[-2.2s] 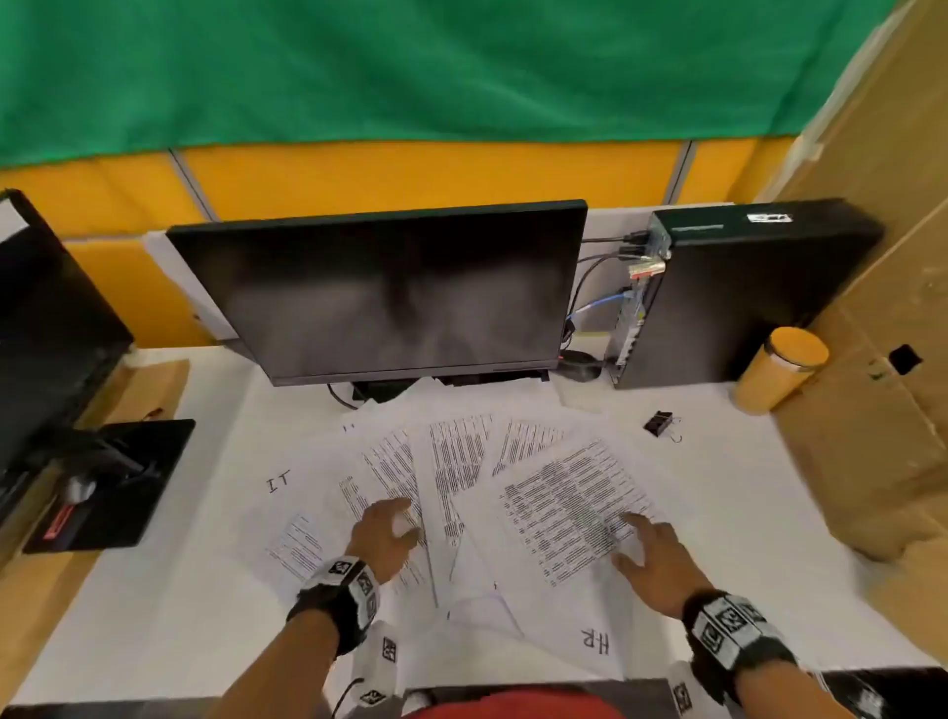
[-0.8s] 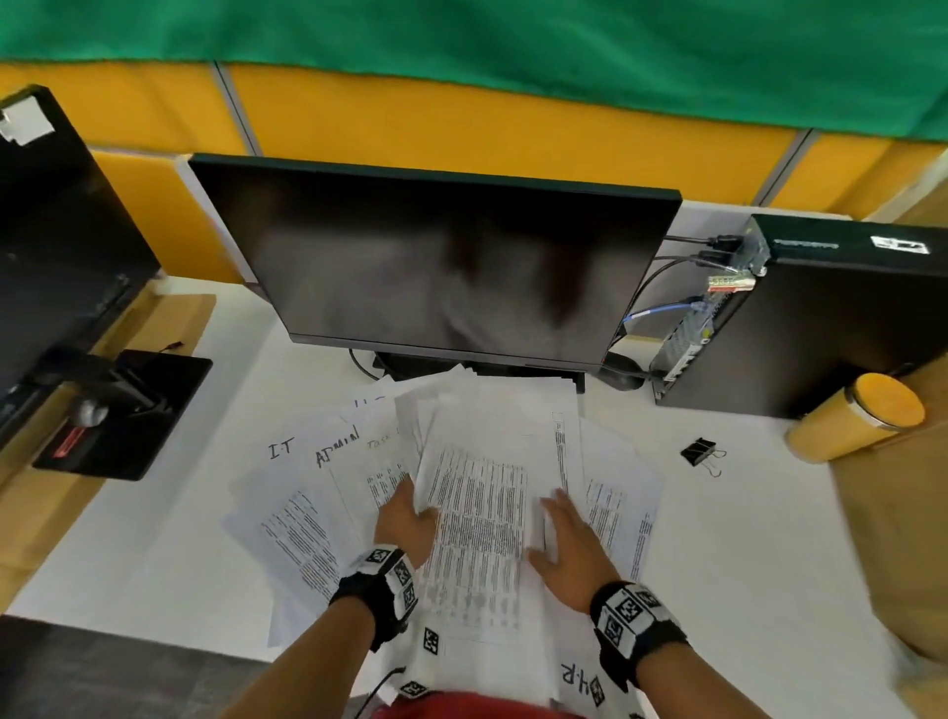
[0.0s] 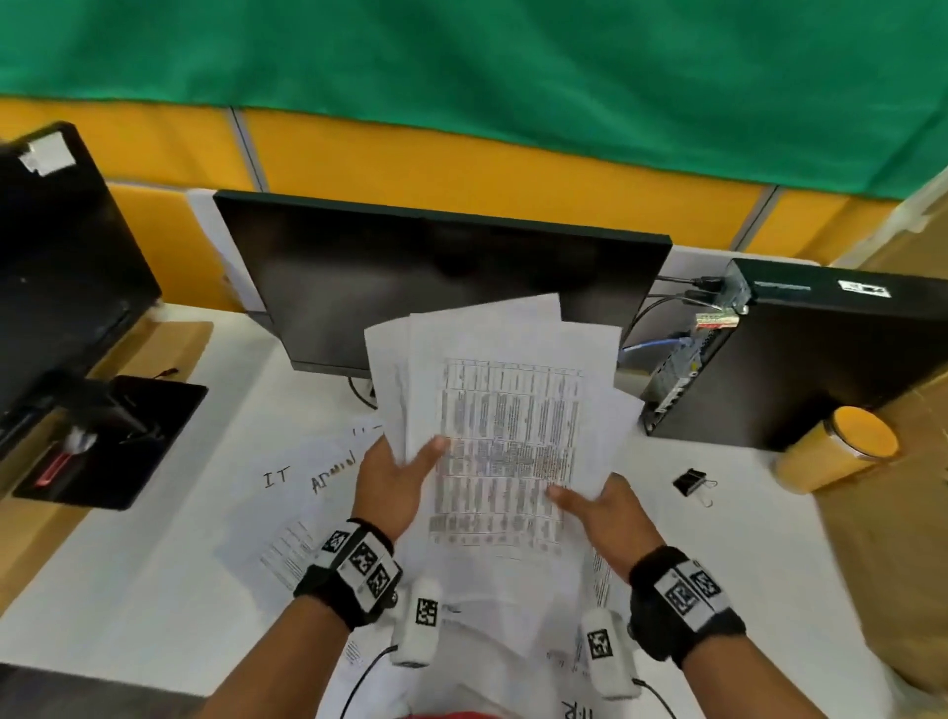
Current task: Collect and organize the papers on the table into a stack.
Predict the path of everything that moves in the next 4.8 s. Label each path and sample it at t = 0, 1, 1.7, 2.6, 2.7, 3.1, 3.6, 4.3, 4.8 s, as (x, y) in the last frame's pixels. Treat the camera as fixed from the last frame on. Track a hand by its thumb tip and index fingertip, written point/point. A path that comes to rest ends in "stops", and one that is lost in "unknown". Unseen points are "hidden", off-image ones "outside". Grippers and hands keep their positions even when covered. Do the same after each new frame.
stack of white printed papers: (501, 452) (459, 539) (506, 557) (460, 553) (458, 555) (463, 558) (453, 534) (479, 518) (459, 460)
left hand: (444, 438)/(433, 423) (310, 485)/(313, 470) (441, 538)/(425, 519) (319, 562)/(282, 517) (302, 563)/(253, 529) (310, 538)/(294, 533) (222, 434)/(219, 424) (397, 474)/(379, 463) (409, 462)/(365, 419)
right hand: (550, 486)/(560, 486) (564, 552)/(587, 548) (589, 517)/(560, 531) (558, 565)/(588, 549) (558, 565)/(588, 550) (557, 561)/(592, 547) (561, 565)/(582, 552) (550, 526)/(535, 521) (525, 484)/(528, 454)

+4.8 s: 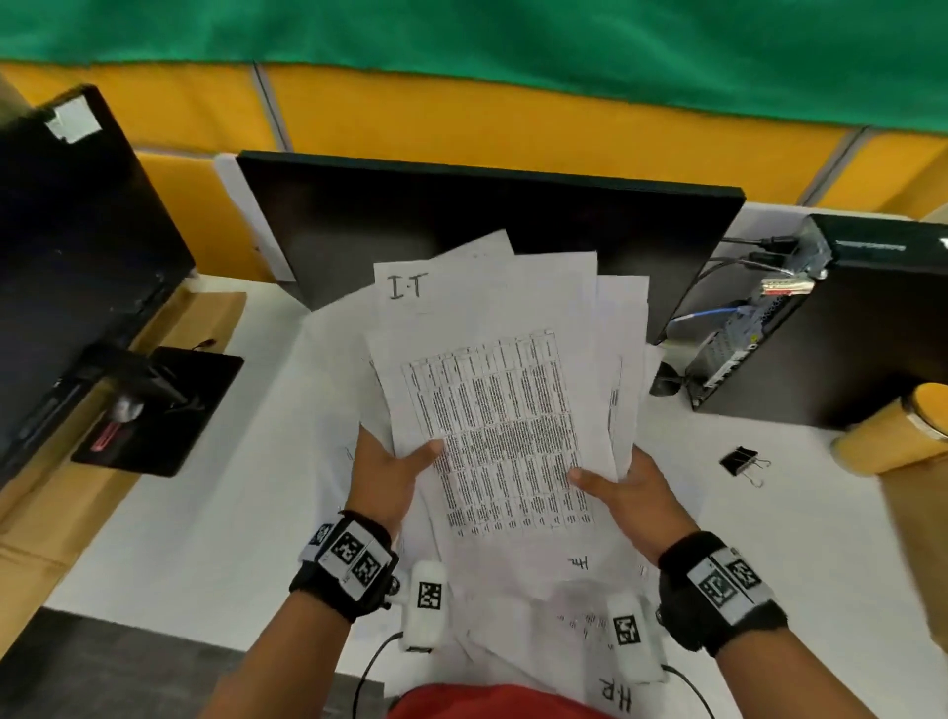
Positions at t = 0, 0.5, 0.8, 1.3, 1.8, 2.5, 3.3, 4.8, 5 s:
stack of white printed papers: (496, 437) (500, 443) (498, 372) (527, 434) (523, 438) (491, 516) (486, 510) (509, 524) (511, 522)
left hand: (445, 439)/(399, 393) (425, 414)/(424, 379) (424, 400)/(404, 344) (447, 430)/(446, 404) (468, 465)/(449, 437) (379, 526)/(364, 527) stops
right hand: (566, 464)/(569, 432) (586, 456)/(578, 430) (584, 431)/(579, 411) (577, 457)/(578, 457) (579, 478)/(573, 468) (617, 534)/(652, 525) (581, 527)/(620, 505) (644, 564)/(641, 543) (655, 525)/(655, 520)

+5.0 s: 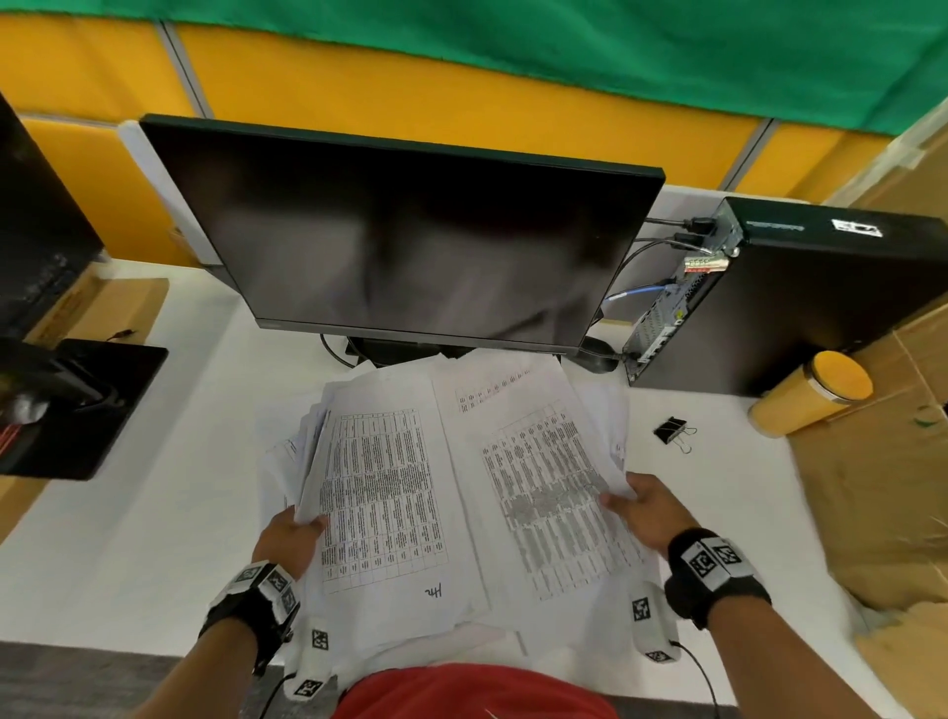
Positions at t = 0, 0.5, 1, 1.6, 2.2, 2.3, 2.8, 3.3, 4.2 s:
stack of white printed papers: (459, 501) (509, 462) (479, 439) (452, 487) (490, 467) (504, 451) (441, 494) (457, 461) (448, 461)
left hand: (325, 515)/(313, 515) (324, 516)/(314, 514) (346, 499)/(321, 508) (384, 504)/(347, 497) (351, 516)/(336, 503) (349, 520)/(337, 508) (351, 484)/(334, 508) (368, 507)/(345, 512) (378, 486)/(369, 457)
right hand: (594, 492)/(595, 488) (693, 423)/(678, 417) (585, 432)/(571, 416) (525, 468)/(515, 459) (632, 411)/(625, 413) (658, 391)/(644, 392) (522, 454)/(510, 446) (560, 398)/(551, 397) (520, 438)/(543, 426)

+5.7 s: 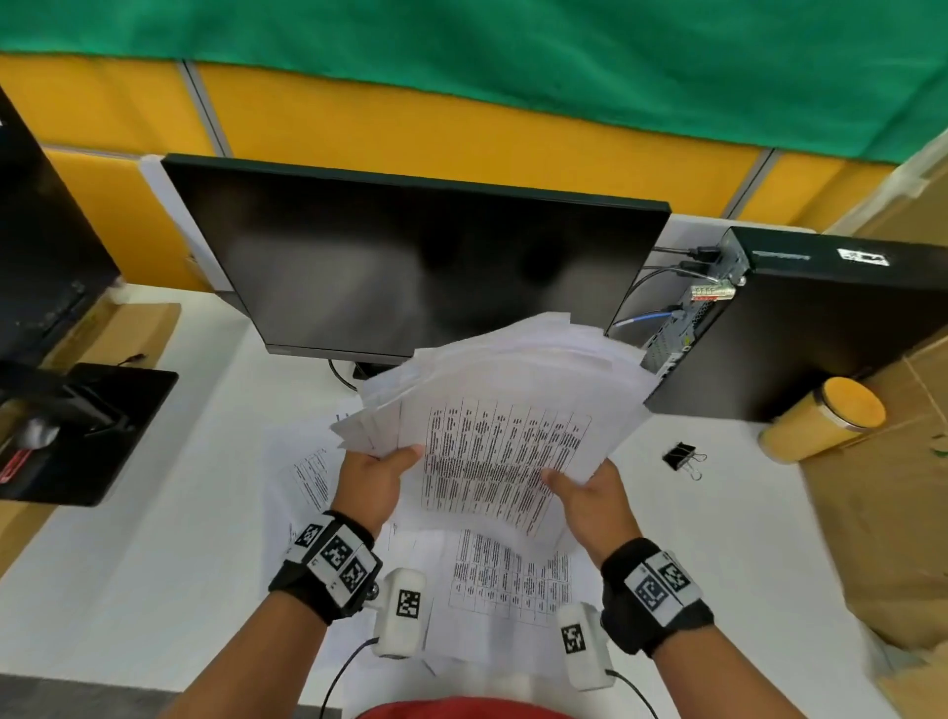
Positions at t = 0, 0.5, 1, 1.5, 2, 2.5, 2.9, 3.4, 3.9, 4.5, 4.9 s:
stack of white printed papers: (496, 437) (508, 452) (519, 429) (601, 559) (586, 569) (591, 496) (595, 573) (553, 567) (551, 559) (524, 490) (565, 575)
left hand: (421, 446)/(409, 413) (415, 474)/(405, 413) (458, 430)/(454, 402) (445, 541)/(416, 508) (452, 509)/(452, 482) (522, 480)/(511, 466) (531, 576)/(518, 528) (392, 549)/(379, 533) (407, 545)/(385, 530) (380, 445)/(383, 439) (470, 564)/(464, 530)
right hand: (541, 464)/(549, 446) (561, 491)/(567, 443) (574, 448)/(575, 431) (669, 569)/(664, 564) (652, 579)/(650, 571) (656, 571)/(646, 564) (654, 573)/(654, 566) (638, 589)/(646, 577) (639, 589)/(647, 577) (638, 591)/(647, 579) (669, 549)/(660, 553)

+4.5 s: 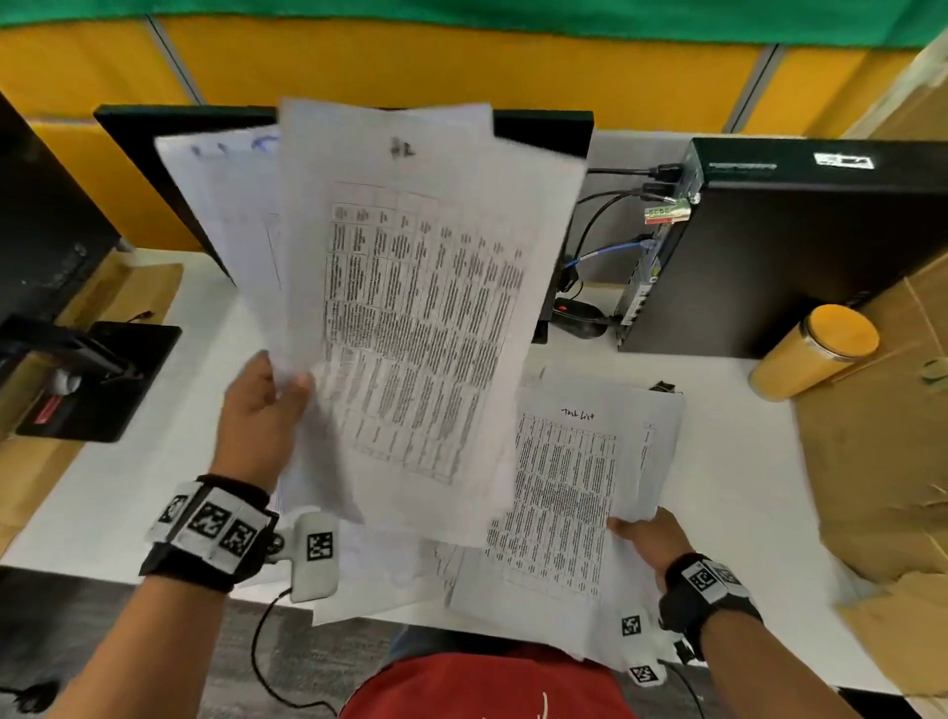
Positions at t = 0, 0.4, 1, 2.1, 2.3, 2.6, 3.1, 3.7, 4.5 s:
stack of white printed papers: (474, 422) (526, 504) (514, 494) (516, 494) (513, 491) (512, 483) (495, 451) (525, 503) (513, 496)
left hand: (304, 374)/(311, 369) (431, 492)/(431, 463) (371, 490)/(339, 478) (341, 446)/(337, 439) (380, 453)/(349, 433) (330, 418)/(325, 406) (407, 447)/(409, 459) (400, 444)/(410, 442) (353, 471)/(294, 480)
right hand: (601, 521)/(617, 512) (628, 481)/(627, 487) (596, 520)/(607, 508) (595, 518)/(609, 506) (596, 516)/(611, 505) (594, 512)/(618, 507) (597, 522)/(612, 513) (629, 540)/(622, 516) (590, 521)/(609, 495)

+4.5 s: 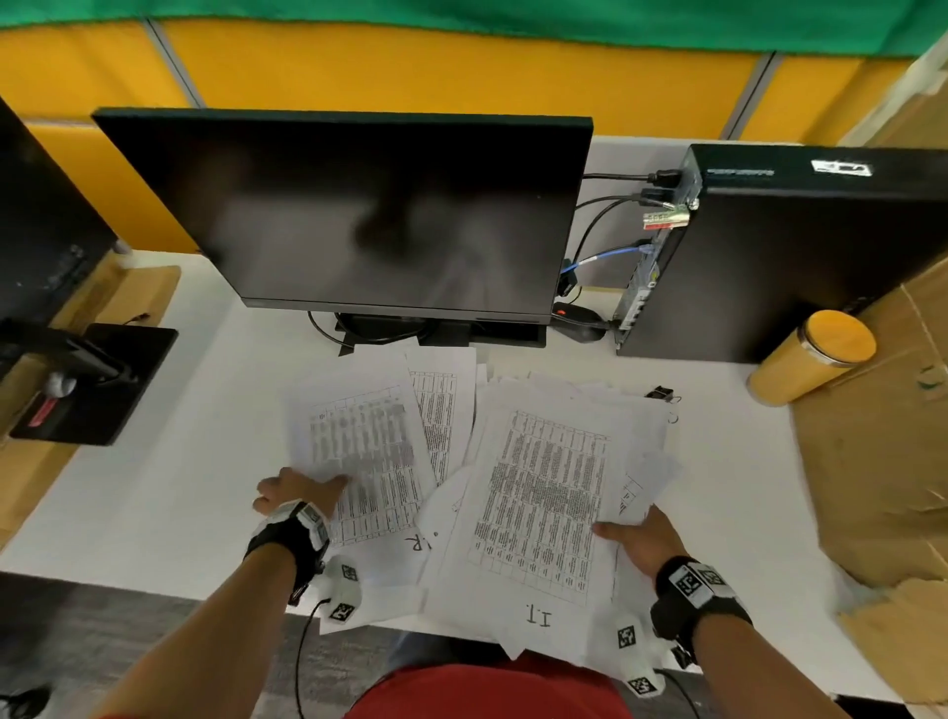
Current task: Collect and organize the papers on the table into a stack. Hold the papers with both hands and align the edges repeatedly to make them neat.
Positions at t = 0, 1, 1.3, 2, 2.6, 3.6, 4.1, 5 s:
stack of white printed papers: (511, 501) (507, 494) (461, 425) (526, 514) (539, 351) (504, 390) (499, 396) (489, 361)
left hand: (350, 476)/(291, 484) (297, 430)/(300, 416) (315, 385)/(305, 359) (457, 493)/(451, 469) (463, 371)/(456, 342) (433, 403)/(435, 353) (424, 390)/(416, 341) (410, 368)/(396, 304)
right hand: (589, 526)/(608, 500) (588, 525)/(612, 503) (585, 518)/(601, 493) (579, 509)/(605, 483) (603, 407)/(619, 394) (580, 429)/(593, 379) (581, 430)/(601, 370) (569, 399)/(608, 339)

